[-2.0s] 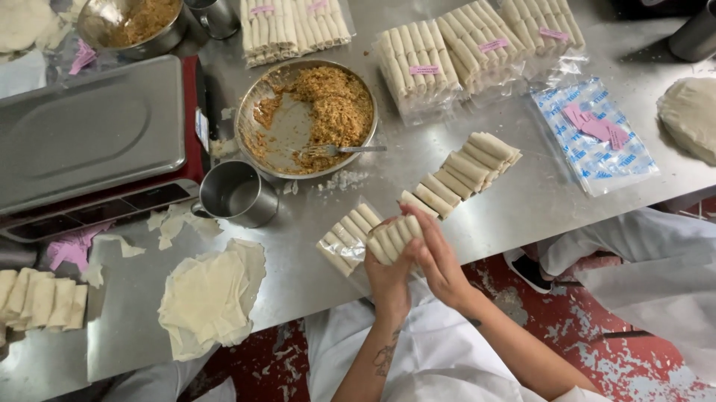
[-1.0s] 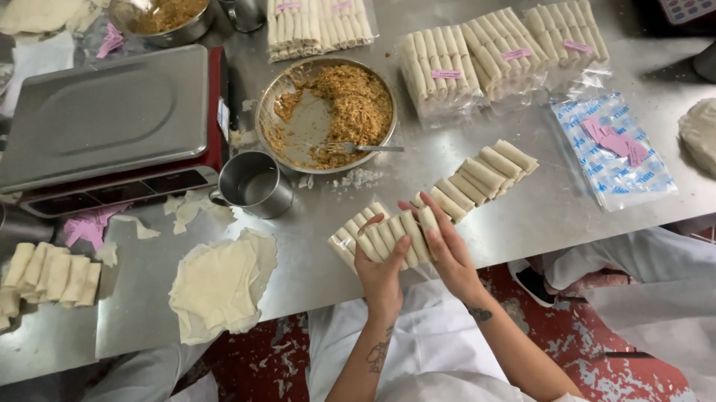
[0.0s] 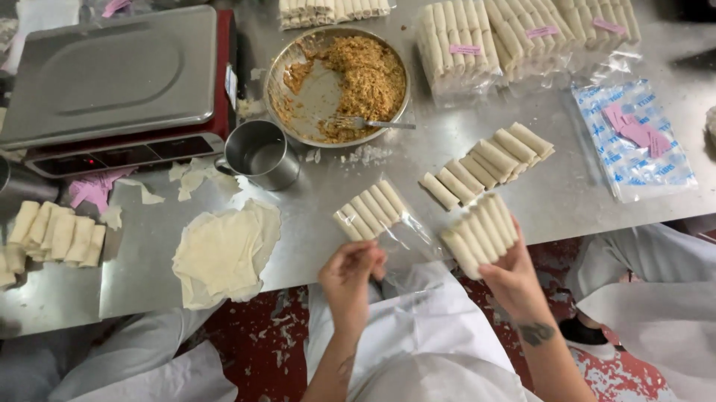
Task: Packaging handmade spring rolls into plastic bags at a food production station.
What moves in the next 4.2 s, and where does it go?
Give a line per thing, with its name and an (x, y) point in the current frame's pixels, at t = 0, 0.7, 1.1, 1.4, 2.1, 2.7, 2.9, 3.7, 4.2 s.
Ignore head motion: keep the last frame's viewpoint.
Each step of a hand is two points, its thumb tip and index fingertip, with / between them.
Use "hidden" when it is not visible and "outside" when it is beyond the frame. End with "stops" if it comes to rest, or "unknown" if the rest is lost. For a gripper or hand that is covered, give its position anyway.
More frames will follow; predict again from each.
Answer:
clear bag of spring rolls: (378, 218) (383, 233) (383, 235) (386, 238) (385, 239) (386, 233) (403, 251) (148, 78) (146, 79)
bunch of spring rolls: (481, 236) (453, 291) (446, 281) (431, 266) (405, 252) (401, 251) hidden hidden hidden
left hand: (376, 253)/(374, 248) (413, 297)/(426, 293) (431, 294)/(433, 284) (432, 290)/(437, 290) (397, 313)/(401, 299) (288, 321)/(283, 314) (242, 250)/(239, 243) (225, 237)/(229, 234) (228, 237)/(229, 232)
right hand: (480, 271)/(492, 208) (450, 319)/(464, 268) (439, 316)/(458, 264) (432, 295)/(452, 250) (420, 279)/(433, 234) (421, 273)/(417, 252) (465, 241)/(428, 245) (188, 85)/(156, 60) (201, 98)/(165, 37)

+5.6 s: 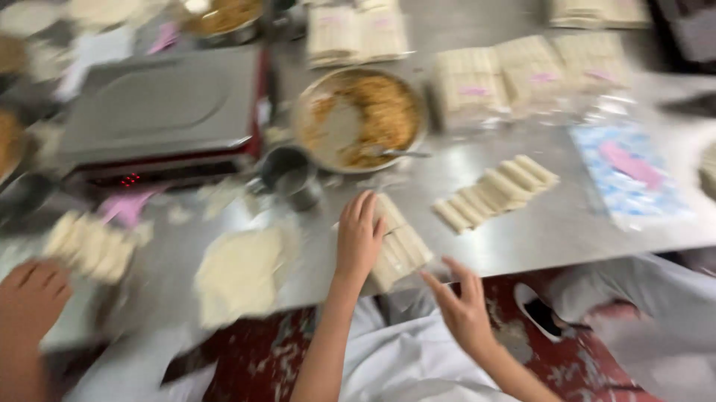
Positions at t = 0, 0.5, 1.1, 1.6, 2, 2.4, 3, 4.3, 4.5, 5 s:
clear bag of spring rolls: (394, 240) (383, 241) (383, 241) (383, 241) (383, 237) (383, 239) (383, 243) (470, 66) (463, 72) (464, 68)
pink paper label: hidden hidden (665, 178) (427, 286) (429, 278) (424, 297) (401, 265) (470, 79) stops
left hand: (382, 218)/(375, 195) (442, 345)/(438, 309) (398, 315)/(389, 297) (422, 292)/(418, 295) (419, 287)/(403, 276) (415, 290)/(413, 289) (403, 313)/(416, 304) (334, 355)/(331, 356) (359, 344)/(354, 340) unknown
right hand: (439, 289)/(425, 274) (663, 181)/(656, 164) (671, 182)/(668, 174) (436, 277)/(430, 279) (447, 266)/(439, 268) (430, 286)/(428, 291) (428, 278)/(450, 277) (477, 91)/(474, 82) (480, 98)/(473, 89) (639, 217)/(703, 222)

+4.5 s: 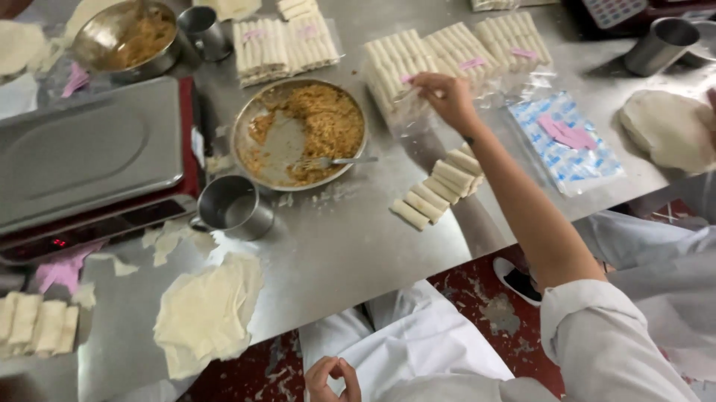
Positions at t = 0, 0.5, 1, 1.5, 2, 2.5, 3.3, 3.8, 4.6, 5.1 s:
clear plastic bag: hidden hidden hidden (587, 196) (594, 190) (633, 230) (356, 338) (352, 326) (326, 284) (346, 250)
right hand: (419, 91)/(411, 83) (587, 181)/(642, 176) (593, 190)/(631, 192) (606, 204)/(599, 199) (615, 200)/(606, 198) (650, 244)/(649, 244) (397, 315)/(400, 316) (409, 284)/(405, 286) (385, 254)/(394, 273) (413, 214)/(411, 211)

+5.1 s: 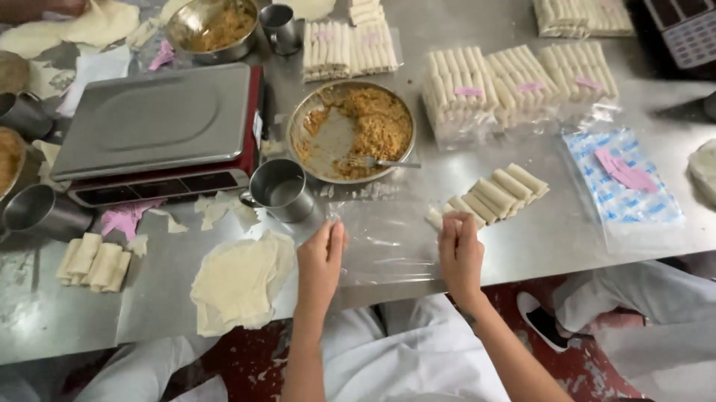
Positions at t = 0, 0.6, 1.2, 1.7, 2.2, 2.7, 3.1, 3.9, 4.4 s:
clear plastic bag: (387, 241) (389, 262) (340, 247) stops
bunch of spring rolls: hidden hidden (420, 228) (411, 236) (384, 230) (393, 238) (389, 250) (402, 240) (394, 254)
left hand: (339, 223)/(343, 245) (365, 246)/(345, 225) (427, 239)/(420, 224) (413, 228)/(425, 231) (383, 223)/(402, 221) (389, 227)/(399, 219) (389, 239)/(391, 228) (406, 232)/(402, 223) (398, 247)/(397, 239)
right hand: (449, 225)/(448, 222) (448, 254)/(444, 254) (419, 225)/(431, 211) (512, 172)/(522, 165) (425, 213)/(412, 215) (421, 237)/(411, 194) (505, 184)/(497, 173) (414, 243)/(412, 208) (486, 193)/(482, 193)

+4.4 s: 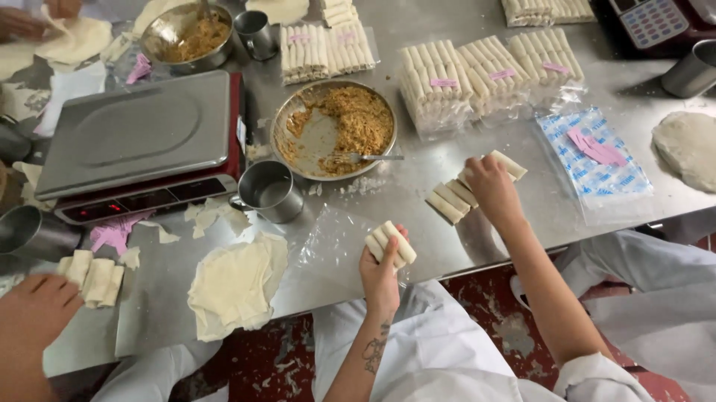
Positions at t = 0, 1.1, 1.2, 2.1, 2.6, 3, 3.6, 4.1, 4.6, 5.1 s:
bunch of spring rolls: (390, 245) (402, 234) (406, 236) (406, 235) (407, 240) (408, 242) (391, 266) (367, 257) (381, 247) (395, 246)
left hand: (394, 237)/(392, 230) (409, 227)/(400, 222) (411, 230)/(403, 224) (419, 230)/(402, 224) (423, 233)/(405, 228) (425, 238)/(406, 224) (397, 267)/(385, 252) (375, 255)/(356, 245) (393, 241)/(372, 228) (406, 241)/(385, 229)
right hand: (474, 180)/(470, 181) (414, 236)/(410, 202) (420, 230)/(412, 200) (434, 212)/(427, 196) (428, 234)/(417, 211) (427, 239)/(417, 208) (514, 151)/(490, 143) (515, 151)/(521, 141) (429, 222)/(415, 209) (427, 235)/(412, 205)

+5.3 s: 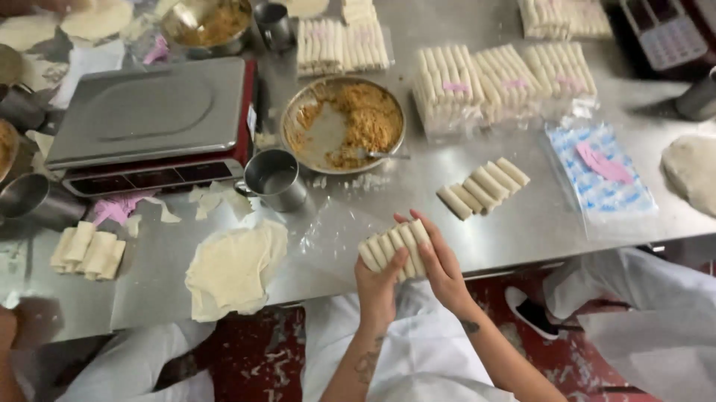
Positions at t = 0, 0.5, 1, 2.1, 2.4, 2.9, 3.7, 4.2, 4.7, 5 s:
clear plastic bag: (333, 232) (333, 232) (333, 232) (333, 232) (350, 241) (343, 238) (338, 240) (355, 238) (370, 244) (368, 243)
bunch of spring rolls: (395, 249) (399, 259) (399, 255) (423, 202) (451, 198) (415, 234) (410, 300) (421, 288) (425, 280) (424, 283)
left hand: (403, 246)/(393, 239) (406, 257)/(393, 244) (398, 252)/(390, 242) (387, 250)/(374, 233) (391, 281)/(394, 262) (395, 267)/(388, 269) (396, 287)/(390, 267) (387, 291)/(396, 268) (414, 305)/(422, 304) (408, 290)/(416, 284)
right hand: (423, 243)/(411, 212) (429, 253)/(415, 219) (436, 247)/(405, 218) (417, 232)/(448, 185) (442, 232)/(477, 171) (415, 269)/(427, 206) (430, 322)/(401, 272) (429, 312)/(419, 261) (421, 303)/(431, 266) (417, 316)/(431, 270)

